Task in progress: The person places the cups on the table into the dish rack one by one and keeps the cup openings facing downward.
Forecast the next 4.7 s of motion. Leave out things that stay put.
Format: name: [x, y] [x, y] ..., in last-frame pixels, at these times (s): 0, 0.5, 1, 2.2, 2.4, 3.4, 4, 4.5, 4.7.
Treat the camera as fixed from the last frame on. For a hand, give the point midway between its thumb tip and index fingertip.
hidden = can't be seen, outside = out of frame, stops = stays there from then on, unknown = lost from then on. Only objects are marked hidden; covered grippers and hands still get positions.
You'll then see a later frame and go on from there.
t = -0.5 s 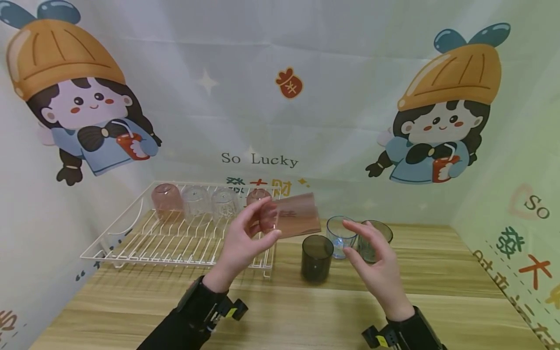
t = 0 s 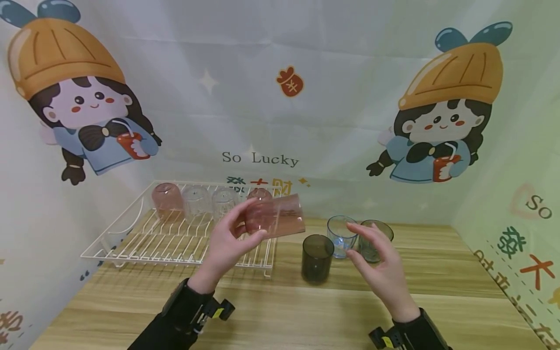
pink translucent cup: [274, 217] [261, 218] [244, 217] [213, 221] [209, 221] [178, 223] [165, 228] [156, 231] [152, 233]
left hand: [257, 213] [245, 213] [228, 212] [200, 216] [198, 215] [173, 212] [166, 215] [158, 218] [156, 219]
right hand: [338, 235] [341, 237] [342, 239] [357, 239] [358, 239] [365, 235] [365, 234] unknown

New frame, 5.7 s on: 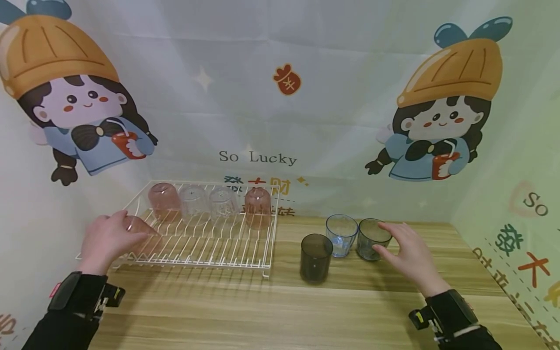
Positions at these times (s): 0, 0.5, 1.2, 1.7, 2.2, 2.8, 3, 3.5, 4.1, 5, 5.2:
gray-green faceted glass: [373, 239] [373, 239] [373, 239] [373, 239] [373, 239] [372, 239] [372, 239] [372, 239] [380, 243] [389, 237] [387, 234]
left hand: [145, 224] [147, 223] [144, 217] [146, 219] [146, 218] [148, 214] [150, 212] [161, 212] [168, 213] [189, 212] [195, 212]
right hand: [363, 231] [361, 229] [356, 231] [355, 233] [353, 233] [353, 234] [353, 235] [355, 237] [364, 241] [374, 239] [373, 236]

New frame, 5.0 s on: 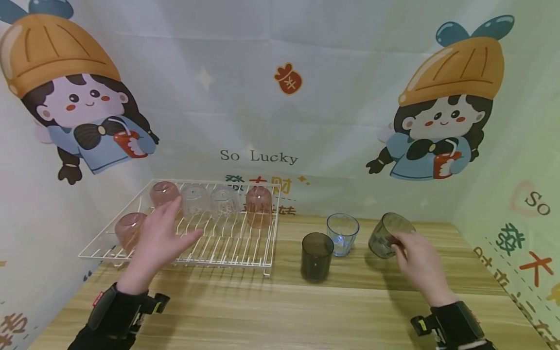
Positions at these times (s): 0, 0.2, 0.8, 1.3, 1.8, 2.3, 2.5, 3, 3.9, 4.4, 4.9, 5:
gray-green faceted glass: [390, 236] [388, 233] [379, 221] [367, 215] [354, 213] [342, 212] [339, 212] [332, 215] [318, 222] [318, 222] [310, 219] [308, 217]
left hand: [190, 211] [196, 210] [210, 208] [224, 204] [237, 204] [252, 206] [258, 208] [270, 211] [291, 218] [297, 220] [289, 216] [287, 215]
right hand: [376, 239] [374, 235] [368, 229] [359, 223] [347, 223] [339, 224] [336, 225] [331, 231] [324, 238] [324, 239] [320, 232] [320, 232]

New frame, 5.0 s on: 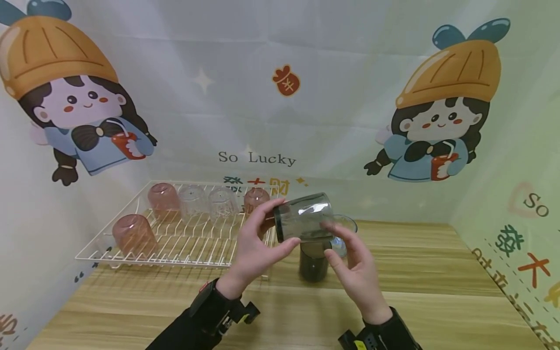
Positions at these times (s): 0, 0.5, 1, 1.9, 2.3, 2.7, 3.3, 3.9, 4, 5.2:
gray-green faceted glass: [304, 219] [292, 215] [278, 211] [251, 212] [243, 212] [233, 215] [217, 220] [207, 225] [204, 225] [183, 234]
left hand: [284, 217] [273, 213] [262, 210] [239, 208] [233, 208] [226, 209] [212, 211] [201, 213] [198, 215] [184, 222]
right hand: [317, 234] [319, 233] [322, 233] [325, 236] [326, 236] [326, 237] [329, 241] [335, 243] stops

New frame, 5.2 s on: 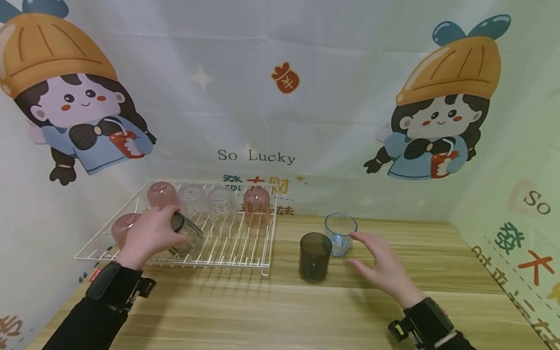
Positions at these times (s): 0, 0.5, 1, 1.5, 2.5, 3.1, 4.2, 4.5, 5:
left hand: [183, 221] [182, 225] [184, 223] [185, 223] [184, 218] [183, 216] [190, 215] [194, 216] [206, 216]
right hand: [338, 242] [330, 238] [325, 234] [323, 233] [315, 239] [309, 242] [302, 249] stops

